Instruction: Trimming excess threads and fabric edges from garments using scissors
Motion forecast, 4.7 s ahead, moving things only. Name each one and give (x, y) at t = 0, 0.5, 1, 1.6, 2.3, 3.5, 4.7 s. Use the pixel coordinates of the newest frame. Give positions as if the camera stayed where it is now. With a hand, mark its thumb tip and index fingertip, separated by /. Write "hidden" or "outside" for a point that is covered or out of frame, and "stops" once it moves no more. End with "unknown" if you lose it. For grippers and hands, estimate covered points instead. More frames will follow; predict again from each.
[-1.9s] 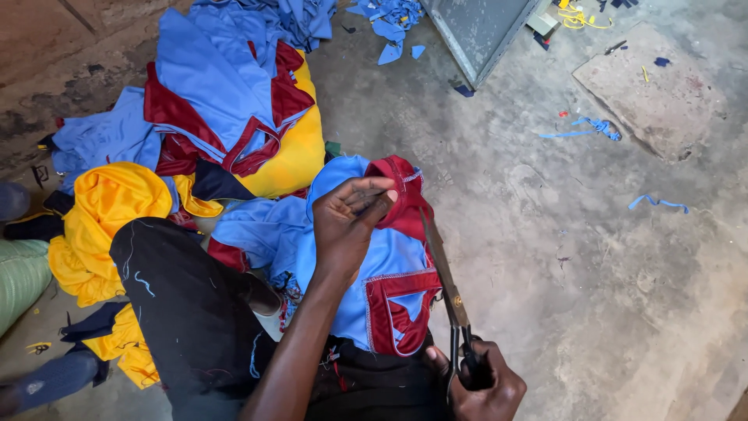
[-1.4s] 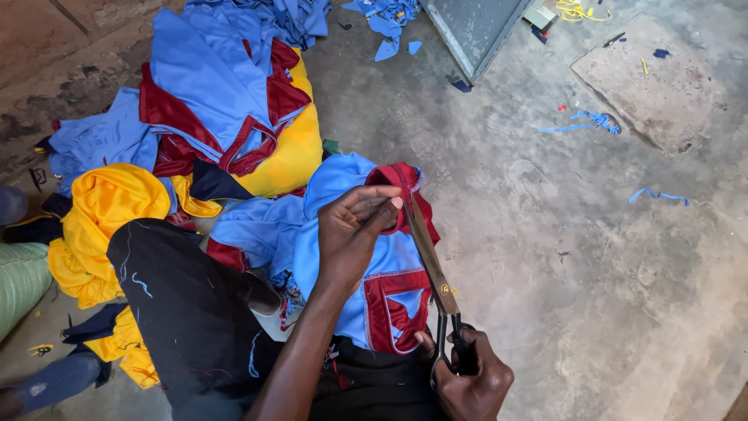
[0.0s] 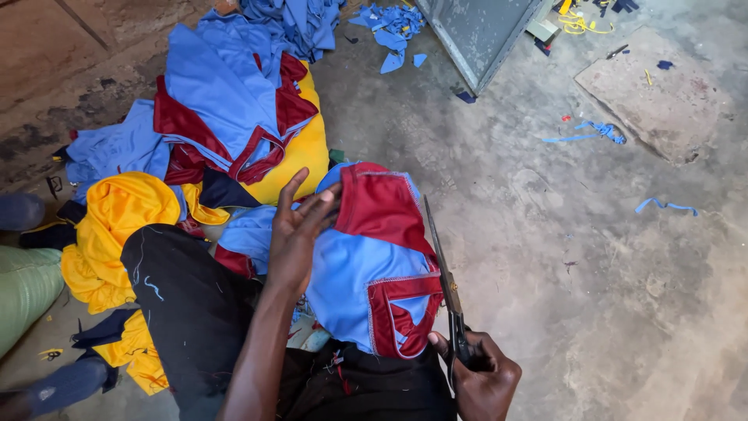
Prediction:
large black-handled scissors: (452, 290) (442, 296) (422, 305) (422, 294) (439, 294) (455, 326) (445, 324)
light blue and maroon jersey: (362, 255) (357, 257) (354, 258) (361, 260) (367, 252) (345, 247) (347, 243)
left hand: (326, 199)/(314, 170) (339, 202)/(332, 179) (365, 234)/(354, 206) (381, 240)/(364, 211) (376, 226)/(362, 201) (353, 271)/(348, 275) (355, 275)/(360, 270)
right hand: (434, 338)/(450, 344) (426, 341)/(446, 349) (402, 355)/(433, 356) (399, 346)/(437, 345) (416, 343)/(449, 357) (497, 382)/(499, 356) (496, 389)/(488, 357)

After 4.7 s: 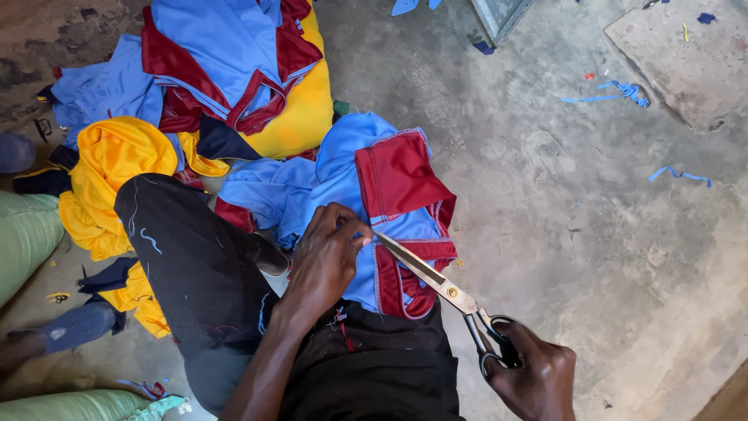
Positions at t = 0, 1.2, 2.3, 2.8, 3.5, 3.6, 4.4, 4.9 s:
large black-handled scissors: (453, 294) (449, 293) (465, 290) (467, 292) (481, 339) (471, 333) (437, 317) (416, 242)
left hand: (364, 241)/(369, 236) (364, 312)/(357, 323) (385, 324)/(387, 271) (287, 258)/(321, 237) (348, 293)/(373, 285) (348, 293)/(375, 284) (336, 276)/(349, 276) (312, 312)/(317, 246)
right hand: (501, 359)/(496, 328) (501, 350)/(490, 330) (523, 352)/(513, 333) (517, 362)/(509, 337) (537, 380)/(530, 371) (526, 372)/(521, 367) (487, 347)/(486, 344) (465, 283)/(457, 272)

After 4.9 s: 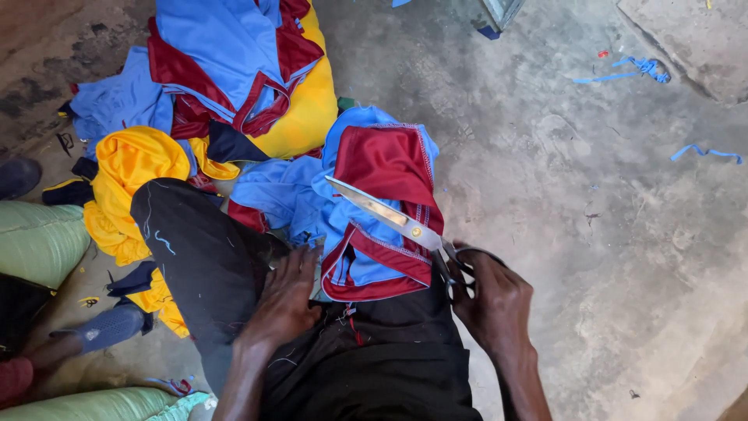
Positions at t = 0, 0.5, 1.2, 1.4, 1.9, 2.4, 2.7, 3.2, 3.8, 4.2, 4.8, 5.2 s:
large black-handled scissors: (417, 233) (487, 195) (485, 236) (479, 234) (455, 207) (460, 213) (459, 215) (447, 209) (462, 217) (440, 205) (468, 223) (461, 238)
light blue and maroon jersey: (351, 199) (346, 192) (370, 206) (375, 209) (374, 207) (371, 206) (371, 207) (369, 205) (365, 201) (347, 201) (361, 189) (365, 190)
left hand: (320, 306)/(321, 241) (301, 212)/(302, 203) (363, 160)/(366, 143) (404, 140)/(393, 128) (415, 122)/(414, 124) (397, 147)/(398, 133) (388, 145)/(388, 146) (389, 134)/(385, 136) (347, 233)/(332, 218) (308, 244)/(318, 235) (334, 165)/(323, 157) (353, 158)/(344, 158)
right hand: (468, 272)/(459, 261) (486, 252)/(500, 239) (475, 283)/(493, 291) (473, 284)/(493, 287) (455, 257)/(478, 252) (464, 257)/(476, 257) (469, 264)/(475, 259) (469, 265)/(477, 250) (466, 263)/(478, 259) (444, 255)/(451, 256) (461, 270)/(470, 275) (442, 283)/(452, 302)

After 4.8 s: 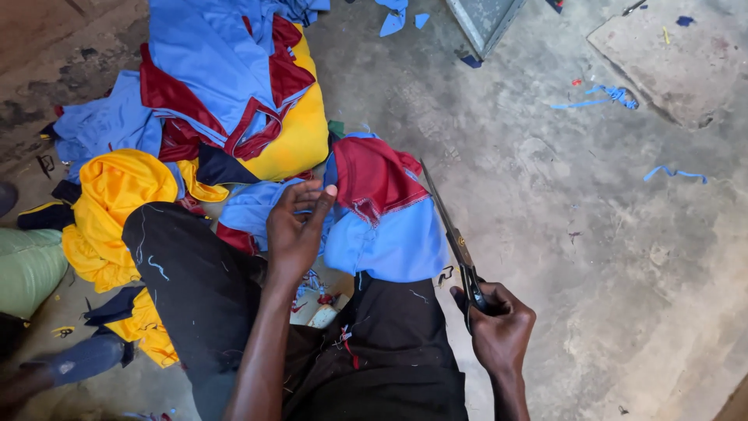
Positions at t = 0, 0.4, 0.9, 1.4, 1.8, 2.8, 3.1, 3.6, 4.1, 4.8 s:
large black-handled scissors: (460, 246) (455, 261) (423, 299) (425, 299) (429, 288) (437, 289) (437, 290) (436, 289) (439, 286) (433, 285)
left hand: (330, 191)/(319, 182) (352, 186)/(343, 186) (342, 209)/(338, 168) (360, 219)/(341, 173) (381, 230)/(365, 181) (384, 230)/(367, 181) (388, 232)/(370, 184) (389, 234)/(373, 186) (392, 235)/(378, 186) (389, 228)/(376, 188)
right hand: (454, 291)/(464, 296) (438, 305)/(448, 324) (409, 351)/(441, 351) (412, 345)/(443, 349) (414, 334)/(447, 337) (436, 336)/(455, 332) (435, 333)/(456, 333) (427, 333)/(455, 330) (431, 330)/(456, 332) (422, 330)/(452, 331)

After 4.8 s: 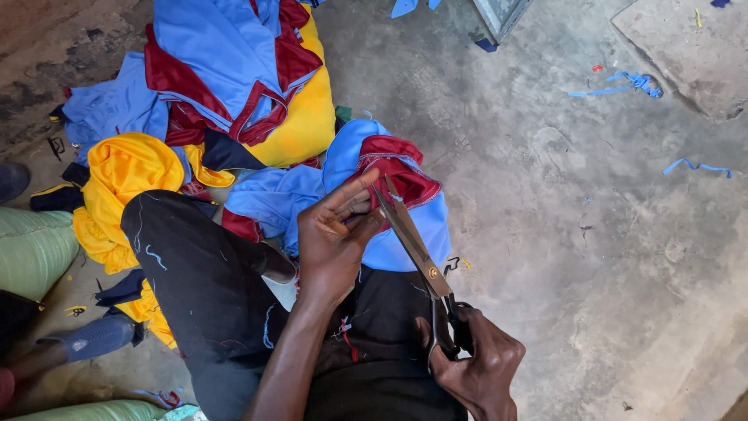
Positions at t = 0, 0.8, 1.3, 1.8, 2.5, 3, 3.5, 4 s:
large black-handled scissors: (434, 275) (436, 275) (449, 271) (458, 274) (428, 284) (415, 287) (411, 284) (404, 293)
light blue and maroon jersey: (369, 199) (369, 197) (373, 197) (373, 195) (360, 198) (353, 201) stops
left hand: (388, 214)/(375, 172) (393, 217)/(379, 177) (383, 208)/(371, 174) (370, 210)/(360, 178) (344, 225)/(324, 173) (339, 222)/(323, 176) (332, 223)/(311, 174) (327, 223)/(322, 185)
right hand: (421, 320)/(452, 322) (426, 314)/(453, 336) (436, 314)/(455, 330) (436, 321)/(446, 332) (411, 338)/(433, 351) (399, 342)/(430, 346) (396, 337)/(441, 344) (394, 347)/(429, 344)

